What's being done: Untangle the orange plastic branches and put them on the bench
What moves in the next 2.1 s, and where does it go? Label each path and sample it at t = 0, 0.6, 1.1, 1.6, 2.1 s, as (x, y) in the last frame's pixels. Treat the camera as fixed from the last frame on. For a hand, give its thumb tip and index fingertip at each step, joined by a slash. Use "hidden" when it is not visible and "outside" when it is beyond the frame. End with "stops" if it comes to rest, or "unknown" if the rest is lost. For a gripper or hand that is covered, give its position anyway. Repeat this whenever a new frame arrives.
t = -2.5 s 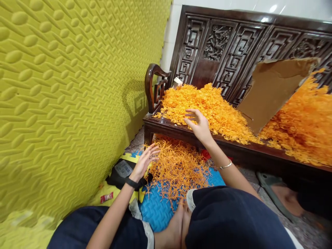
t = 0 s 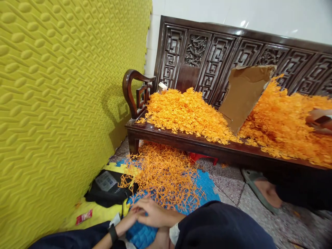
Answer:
left hand: (146, 204)/(153, 199) (128, 185)/(143, 183) (96, 171)/(109, 164) (123, 190)/(118, 194) (112, 206)/(108, 203)
right hand: (135, 222)/(130, 217) (138, 212)/(130, 198) (138, 214)/(130, 206) (157, 192)/(152, 191) (168, 188)/(163, 184)

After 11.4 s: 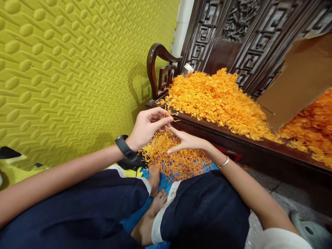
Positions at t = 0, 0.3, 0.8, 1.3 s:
orange plastic branch: (168, 115) (163, 114) (185, 127) (187, 124)
left hand: (173, 120)/(172, 121) (166, 110)/(161, 100) (173, 145)/(173, 141) (161, 134)/(162, 134)
right hand: (169, 154)/(159, 129) (167, 135)/(168, 136) (192, 111)/(192, 112) (214, 103)/(213, 104)

